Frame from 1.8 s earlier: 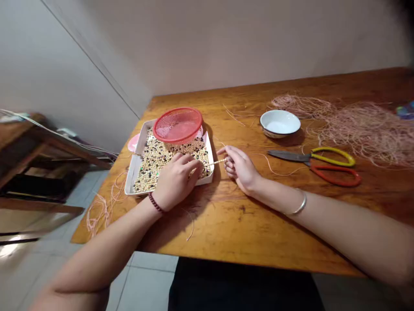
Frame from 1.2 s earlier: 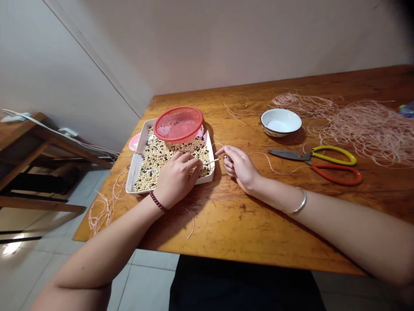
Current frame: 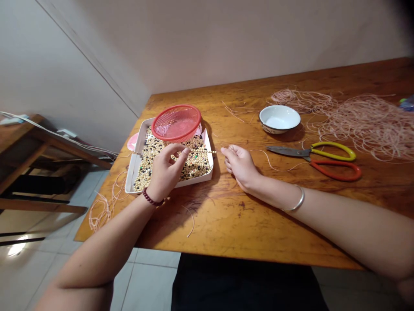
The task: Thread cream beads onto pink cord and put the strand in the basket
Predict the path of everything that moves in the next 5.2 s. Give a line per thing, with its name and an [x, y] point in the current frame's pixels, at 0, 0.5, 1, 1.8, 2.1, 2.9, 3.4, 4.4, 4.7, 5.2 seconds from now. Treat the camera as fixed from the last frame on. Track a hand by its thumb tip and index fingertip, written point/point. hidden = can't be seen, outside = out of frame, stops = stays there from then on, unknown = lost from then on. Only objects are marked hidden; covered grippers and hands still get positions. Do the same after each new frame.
pink cord strung with cream beads: [213, 152] [214, 157] [222, 159] [235, 160] [234, 160] [212, 163] [210, 162] stops
left hand: [190, 150]/[190, 153] [186, 148]/[185, 152] [182, 149]/[181, 151] [191, 152]/[189, 157] [190, 150]/[189, 156] [189, 150]/[188, 156] [186, 149]/[185, 155] stops
right hand: [221, 148]/[234, 157] [217, 152]/[225, 152] [218, 161]/[219, 152] [207, 172]/[207, 152] [210, 167]/[207, 152] [213, 165]/[212, 160] [213, 161]/[213, 167] [216, 154]/[212, 161] [210, 159]/[211, 163] [212, 156]/[213, 162]

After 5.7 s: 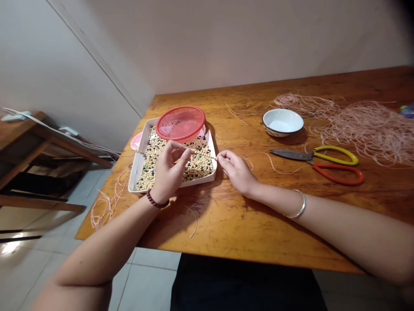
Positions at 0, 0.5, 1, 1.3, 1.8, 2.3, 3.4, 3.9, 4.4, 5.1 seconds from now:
pink cord strung with cream beads: [217, 159] [216, 161] [217, 171] [210, 167] [213, 164] [221, 161] [215, 160] [215, 159] [214, 160] [222, 165]
left hand: [194, 151]/[187, 154] [190, 149]/[183, 152] [197, 160]/[191, 160] [200, 164]/[194, 163] [202, 162]/[194, 161] [192, 152]/[184, 155] [181, 144]/[174, 148] [183, 147]/[175, 151] [182, 148]/[174, 151] [179, 147]/[172, 151]
right hand: [218, 157]/[218, 162] [217, 158]/[219, 163] [216, 158]/[208, 174] [210, 164]/[206, 175] [210, 163]/[210, 168] [221, 145]/[218, 172] [214, 155]/[210, 164] [211, 160]/[213, 162] [210, 162]/[212, 163] [220, 150]/[214, 163]

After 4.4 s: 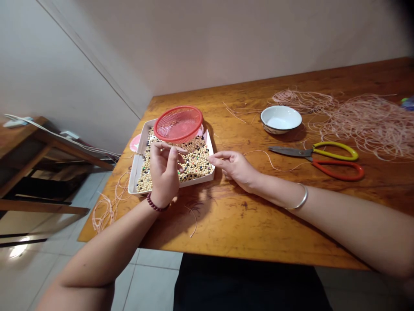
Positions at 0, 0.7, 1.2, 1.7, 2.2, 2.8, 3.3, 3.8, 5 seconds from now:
pink cord strung with cream beads: [211, 160] [219, 164] [221, 173] [220, 173] [220, 173] [219, 170] [216, 168] [222, 172] [223, 173]
left hand: [178, 148]/[171, 151] [175, 148]/[169, 152] [182, 151]/[176, 155] [182, 153]/[177, 155] [188, 155]/[183, 158] [184, 154]/[179, 156] [192, 159]/[187, 160] [190, 157]/[185, 159] [180, 152]/[173, 155]
right hand: [208, 162]/[209, 162] [217, 150]/[211, 163] [212, 159]/[206, 171] [216, 163]/[210, 167] [210, 162]/[212, 169] [216, 159]/[209, 163] [210, 156]/[211, 176] [214, 153]/[205, 168] [209, 157]/[213, 174]

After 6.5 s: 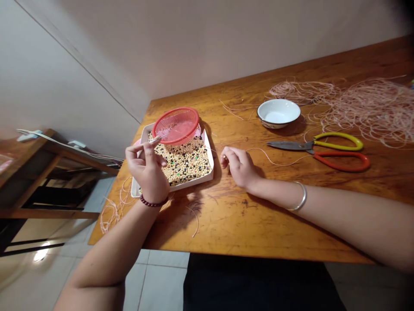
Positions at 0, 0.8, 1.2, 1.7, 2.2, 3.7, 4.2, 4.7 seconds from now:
pink cord strung with cream beads: [224, 158] [216, 178] [219, 181] [221, 177] [221, 172] [216, 183] [220, 182] [220, 181]
left hand: [149, 144]/[149, 148] [203, 167]/[200, 167] [201, 166]/[203, 166] [194, 161]/[194, 163] [206, 176]/[207, 177] [207, 175]/[204, 179] [203, 170]/[197, 159] [203, 170]/[204, 169]
right hand: [224, 148]/[223, 164] [214, 160]/[209, 166] [213, 161]/[207, 167] [219, 156]/[219, 168] [215, 169]/[211, 157] [205, 166]/[204, 171] [212, 159]/[214, 162] [209, 162]/[212, 165]

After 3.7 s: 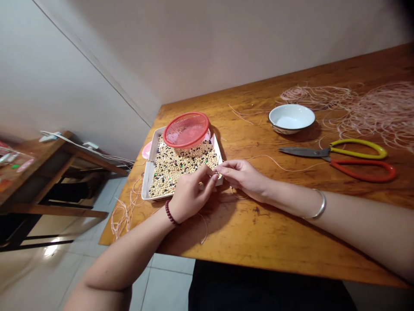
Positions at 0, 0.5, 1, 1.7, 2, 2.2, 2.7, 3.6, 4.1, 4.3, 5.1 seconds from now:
left hand: [219, 180]/[215, 183] [213, 174]/[208, 162] [213, 174]/[214, 173] [215, 172]/[213, 166] [216, 174]/[214, 167] [216, 175]/[214, 167] [214, 174]/[215, 167] [216, 172]/[215, 165] [216, 173]/[211, 152] [216, 173]/[209, 150] [217, 175]/[208, 154]
right hand: [217, 170]/[216, 175] [223, 163]/[226, 167] [221, 166]/[223, 169] [219, 171]/[227, 173] [218, 170]/[226, 173] [218, 171]/[226, 174] [219, 171]/[228, 174] [222, 168]/[231, 171] stops

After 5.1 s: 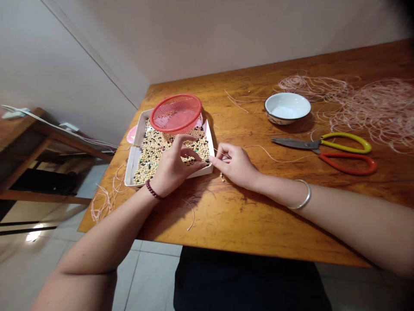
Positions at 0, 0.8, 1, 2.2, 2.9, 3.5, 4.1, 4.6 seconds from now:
left hand: [206, 163]/[197, 141] [206, 164]/[198, 142] [207, 165]/[200, 144] [207, 165]/[202, 155] [205, 163]/[199, 162] [207, 162]/[198, 153] [209, 165]/[199, 150] [208, 166]/[199, 148]

